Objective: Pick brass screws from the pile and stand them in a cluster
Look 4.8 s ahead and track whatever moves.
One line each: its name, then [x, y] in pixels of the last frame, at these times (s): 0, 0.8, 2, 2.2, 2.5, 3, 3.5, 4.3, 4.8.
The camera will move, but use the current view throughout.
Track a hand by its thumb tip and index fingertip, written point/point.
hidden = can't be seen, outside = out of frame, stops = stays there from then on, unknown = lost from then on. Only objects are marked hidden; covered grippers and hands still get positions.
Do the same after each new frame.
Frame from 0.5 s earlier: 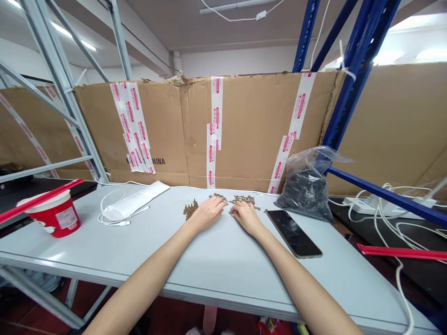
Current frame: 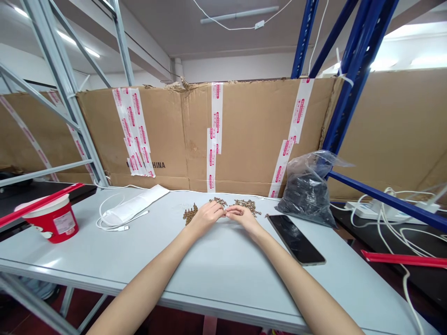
small brass screw: [225, 212] [227, 212] [227, 215] [227, 215] [227, 214] [224, 214] [225, 211] [191, 203] [183, 215]
left hand: [224, 215]/[224, 215] [223, 216]/[223, 215] [223, 217]/[223, 216] [224, 218]/[221, 218] [224, 217]/[221, 217] [223, 214]/[219, 216] [221, 213]/[224, 211] [190, 203]/[193, 207] [180, 215]/[181, 218]
right hand: [226, 215]/[227, 211] [228, 215]/[231, 208] [228, 216]/[233, 211] [228, 217]/[233, 211] [228, 216]/[233, 211] [227, 215]/[234, 211] [228, 211]/[235, 209] [237, 216]/[236, 210] [239, 214]/[237, 213]

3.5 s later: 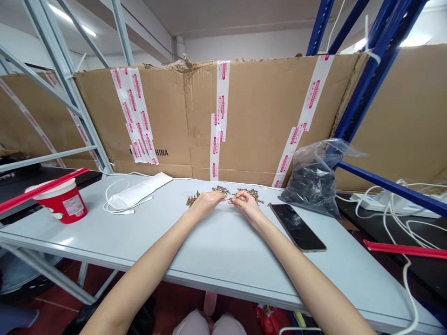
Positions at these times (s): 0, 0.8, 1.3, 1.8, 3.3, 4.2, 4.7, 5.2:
small brass screw: [228, 198] [195, 190] [187, 202] [188, 202] hidden hidden hidden hidden
small brass screw: hidden hidden hidden hidden hidden hidden [236, 205] [230, 198]
left hand: [225, 201]/[227, 198] [194, 190]/[196, 194] [183, 202]/[184, 204] [185, 202]/[186, 203] [177, 195]/[179, 195] [177, 198]/[177, 195] [177, 198]/[177, 196] [220, 199]/[220, 193]
right hand: [232, 198]/[239, 197] [240, 203]/[239, 199] [242, 202]/[239, 201] [240, 204]/[239, 204] [239, 204]/[238, 206] [239, 205]/[237, 206] [239, 205]/[238, 206] [231, 200]/[231, 196]

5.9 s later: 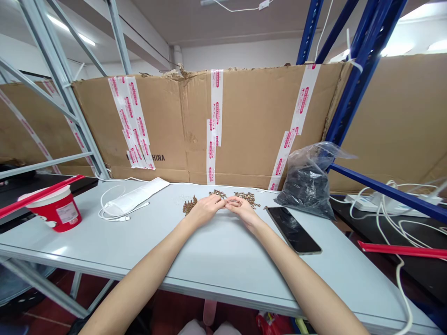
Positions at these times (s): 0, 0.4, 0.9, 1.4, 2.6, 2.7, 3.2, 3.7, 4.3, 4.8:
small brass screw: [226, 203] [226, 203] [227, 205] [227, 205] [225, 206] [226, 204] [225, 205] [225, 204] [198, 198] [183, 206]
left hand: [222, 206]/[223, 205] [219, 206]/[222, 206] [223, 210]/[220, 208] [222, 209]/[220, 208] [225, 211]/[221, 206] [224, 210]/[221, 208] [223, 207]/[219, 208] [222, 206]/[223, 208] [196, 198]/[199, 202] [181, 205]/[182, 208]
right hand: [225, 206]/[227, 202] [226, 207]/[228, 202] [225, 207]/[234, 206] [225, 206]/[234, 205] [226, 206]/[235, 204] [226, 206]/[235, 203] [226, 205]/[236, 204] [226, 204]/[235, 204] [233, 207]/[232, 203] [235, 207]/[232, 203]

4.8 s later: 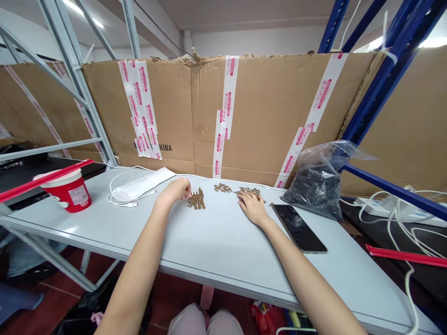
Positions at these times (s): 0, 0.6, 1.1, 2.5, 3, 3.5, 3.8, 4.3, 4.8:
small brass screw: [189, 196] [182, 203] [186, 204] stops
left hand: [188, 195]/[188, 198] [178, 199]/[180, 202] [185, 202]/[186, 203] [183, 208]/[183, 207] [185, 206]/[183, 209] [182, 206]/[181, 209] [183, 202]/[184, 204] [183, 203]/[184, 206] [182, 208]/[183, 208]

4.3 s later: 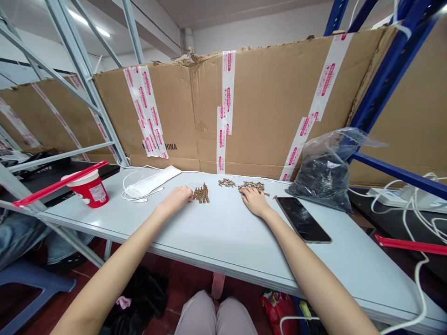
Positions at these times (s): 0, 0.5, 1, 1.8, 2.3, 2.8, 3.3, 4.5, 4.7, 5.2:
left hand: [189, 198]/[189, 200] [188, 202]/[189, 202] [181, 201]/[184, 203] [194, 195]/[194, 199] [195, 196]/[196, 198] [193, 193]/[191, 192] [190, 179]/[192, 181] [186, 193]/[185, 190] [188, 191]/[187, 187] [213, 184]/[214, 179]

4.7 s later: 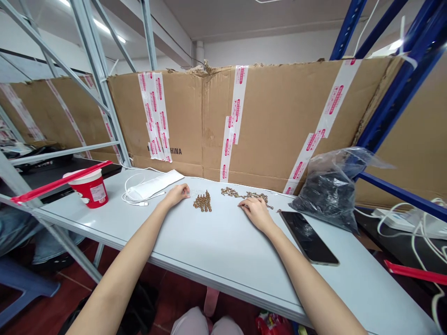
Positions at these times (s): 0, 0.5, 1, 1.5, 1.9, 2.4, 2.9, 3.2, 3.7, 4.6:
left hand: [190, 197]/[189, 193] [217, 192]/[219, 188] [235, 204]/[233, 204] [234, 203]/[235, 202] [233, 202]/[234, 203] [229, 201]/[237, 202] [236, 210]/[231, 207] [230, 204]/[235, 203] [234, 208]/[234, 207] [232, 205]/[233, 204]
right hand: [244, 206]/[240, 207] [242, 201]/[239, 198] [238, 203]/[236, 200] [239, 203]/[237, 202] [238, 204]/[237, 203] [239, 205]/[236, 203] [238, 210]/[233, 208] [239, 206]/[236, 204] stops

